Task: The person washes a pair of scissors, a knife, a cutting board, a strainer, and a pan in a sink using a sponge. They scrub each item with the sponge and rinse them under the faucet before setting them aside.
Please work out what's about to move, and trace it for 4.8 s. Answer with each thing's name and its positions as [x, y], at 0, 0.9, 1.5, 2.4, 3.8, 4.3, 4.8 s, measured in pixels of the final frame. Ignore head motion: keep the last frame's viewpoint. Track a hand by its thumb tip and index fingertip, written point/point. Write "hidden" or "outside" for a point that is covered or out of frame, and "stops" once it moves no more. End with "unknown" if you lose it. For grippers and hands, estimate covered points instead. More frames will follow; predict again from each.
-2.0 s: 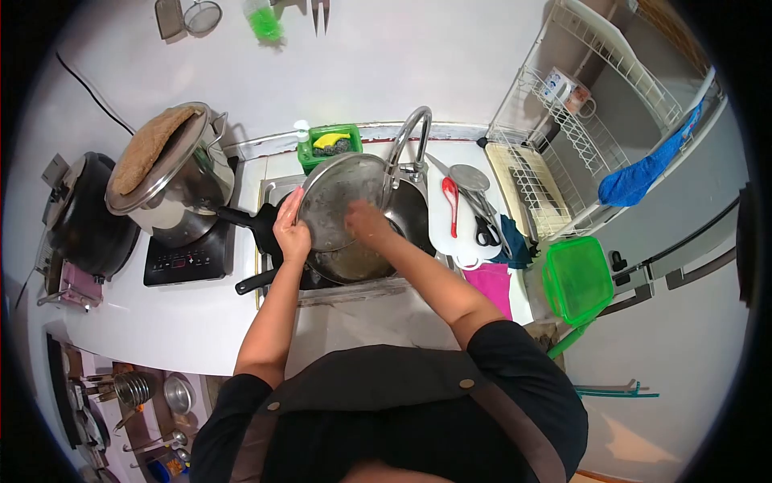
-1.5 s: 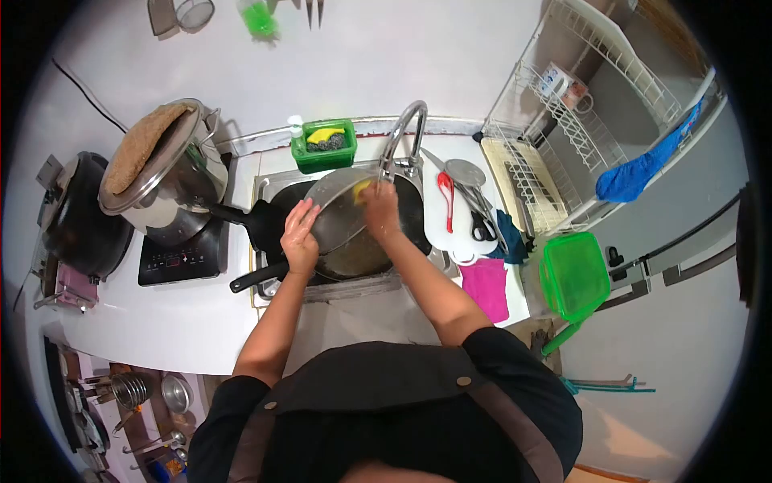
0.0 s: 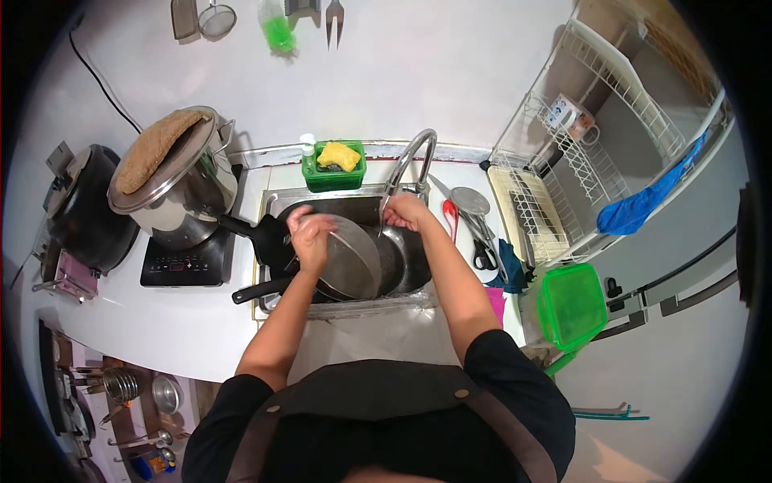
round metal mesh strainer: [345, 256] [368, 250] [372, 254] [367, 255] [373, 246] [373, 248] [364, 249]
left hand: [326, 225]/[333, 225] [368, 222]/[363, 214] [352, 234]/[356, 232] [341, 217]/[349, 220] [345, 250]/[353, 237] [356, 238]/[360, 225] [319, 220]/[326, 220]
right hand: [383, 196]/[381, 202] [361, 208]/[356, 206] [368, 209]/[358, 206] [371, 207]/[367, 210] [370, 192]/[381, 197] [369, 200]/[362, 198] [377, 203]/[369, 201]

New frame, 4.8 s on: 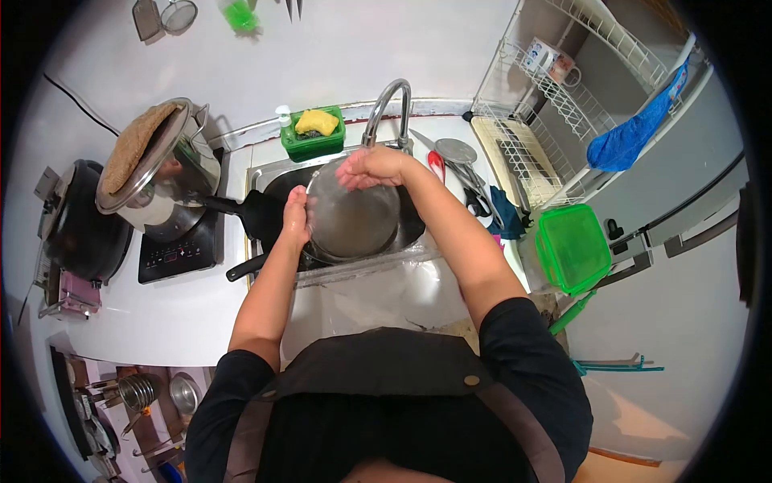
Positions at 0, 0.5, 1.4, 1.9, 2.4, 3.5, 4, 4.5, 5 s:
round metal mesh strainer: [352, 209] [333, 205] [330, 202] [330, 202] [325, 202] [336, 204] [356, 192] [357, 189] [333, 196]
left hand: [303, 186]/[310, 186] [278, 193]/[291, 193] [275, 201]/[289, 202] [276, 204]/[292, 199] [274, 208]/[289, 201] [290, 206]/[306, 199] [314, 206]/[328, 197] [314, 203]/[329, 195] [286, 194]/[304, 192]
right hand: [357, 159]/[349, 158] [358, 161]/[353, 163] [361, 161]/[357, 164] [361, 168]/[362, 163] [356, 169]/[361, 161] [377, 161]/[360, 172] [405, 163]/[369, 160] [407, 164]/[369, 155] [377, 168]/[377, 173]

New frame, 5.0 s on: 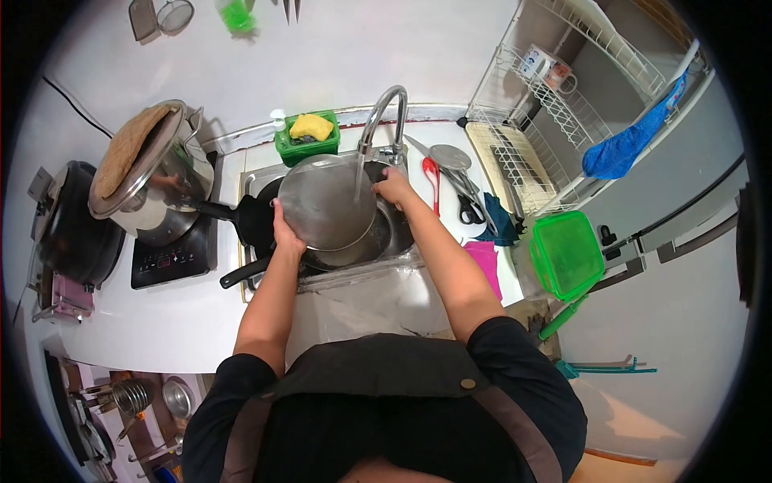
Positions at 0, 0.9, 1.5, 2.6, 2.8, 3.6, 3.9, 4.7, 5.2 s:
round metal mesh strainer: [327, 202] [341, 209] [329, 193] [307, 206] [319, 210] [293, 196] [283, 184] hidden hidden
left hand: [280, 200]/[298, 198] [297, 200]/[310, 199] [282, 181]/[291, 172] [267, 174]/[255, 196] [271, 159]/[269, 179] [266, 134]/[277, 121] [260, 96]/[258, 101] unknown
right hand: [371, 174]/[372, 180] [348, 169]/[337, 166] [388, 162]/[378, 147] [329, 215]/[359, 193] [338, 187]/[360, 179] [365, 144]/[347, 161] [356, 132]/[344, 149] unknown

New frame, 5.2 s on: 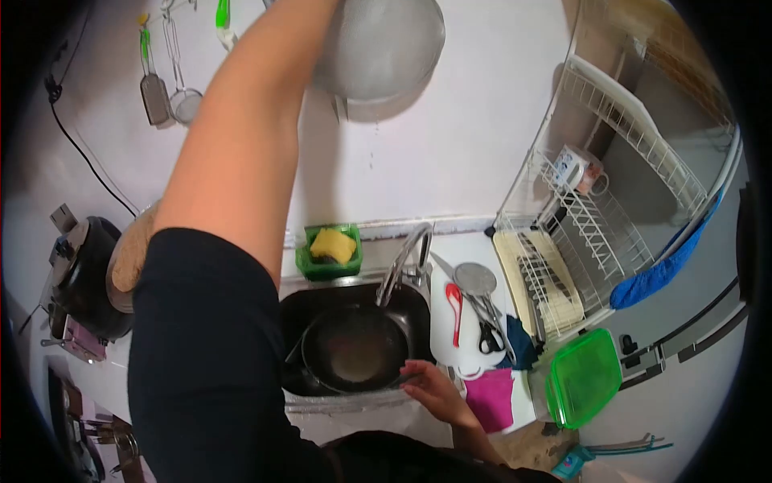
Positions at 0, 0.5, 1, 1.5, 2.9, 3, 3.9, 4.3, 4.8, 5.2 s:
yellow and green sponge: [333, 246] [333, 246] [321, 247] [334, 217] [314, 225] [324, 237] [350, 324] [354, 319] [389, 322] [419, 323]
red plastic spoon: [352, 342] [352, 342] hidden hidden [344, 330] [334, 332] hidden hidden hidden [406, 314]

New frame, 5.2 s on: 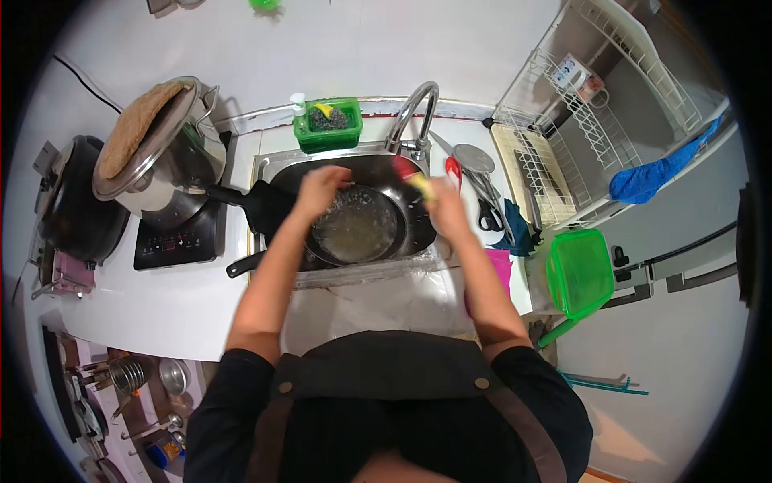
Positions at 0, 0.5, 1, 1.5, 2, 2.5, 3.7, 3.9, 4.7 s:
yellow and green sponge: [422, 186] [452, 177] [374, 193] [391, 169] [330, 195] [376, 163] [367, 183] [336, 221] [350, 191]
red plastic spoon: [410, 175] [482, 205] [469, 198] stops
black cutting board with handle: [268, 206] [273, 210] [250, 193] [328, 214] [356, 211] [354, 216] [352, 202] [355, 189] [338, 222]
left hand: [334, 166]/[339, 169] [234, 217]/[221, 203] [190, 180]/[174, 180] [262, 268]/[266, 266] [324, 261]/[321, 252] [322, 274]/[322, 258] [326, 261]/[319, 237] [319, 260]/[314, 232] [279, 259]/[278, 241]
right hand: [431, 194]/[428, 183] [459, 189]/[460, 174] [369, 199]/[375, 192] [387, 170]/[385, 166] [337, 206]/[331, 198] [382, 163]/[378, 158] [367, 188]/[369, 184] [350, 220]/[350, 216] [357, 191]/[359, 191]

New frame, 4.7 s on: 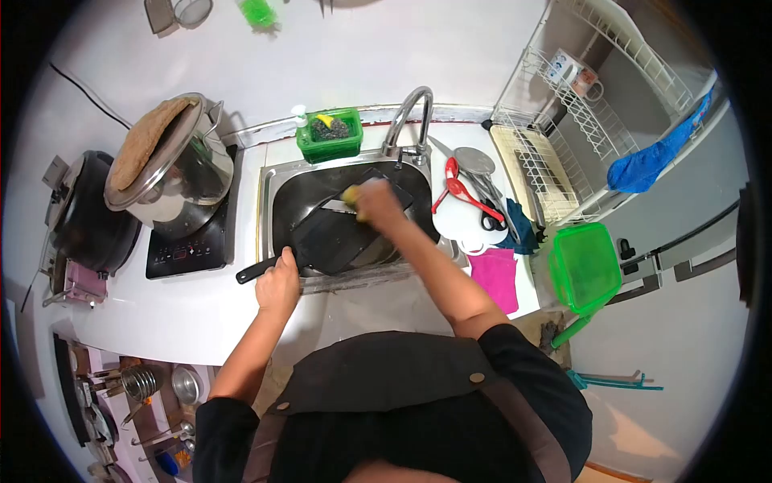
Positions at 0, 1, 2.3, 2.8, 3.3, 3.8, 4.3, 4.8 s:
yellow and green sponge: [352, 197] [384, 189] [500, 265] [485, 243] [396, 206] [419, 220] [420, 232] [370, 156]
black cutting board with handle: [341, 227] [342, 219] [475, 179] [471, 172] stops
black frying pan: [359, 237] [359, 237] [359, 237] [359, 237] [354, 228] [362, 219] [349, 208] [340, 215]
left hand: [286, 264]/[285, 247] [285, 256]/[286, 256] [471, 246]/[459, 220] [470, 233]/[451, 209] [281, 240]/[289, 249] [296, 171]/[296, 180] [401, 124]/[392, 124] [263, 196]/[256, 203]
right hand: [360, 197]/[361, 197] [378, 189]/[384, 192] [508, 257]/[505, 251] [494, 235]/[492, 229] [403, 194]/[398, 192] [426, 208]/[421, 204] [429, 221]/[423, 218] [370, 146]/[370, 153]

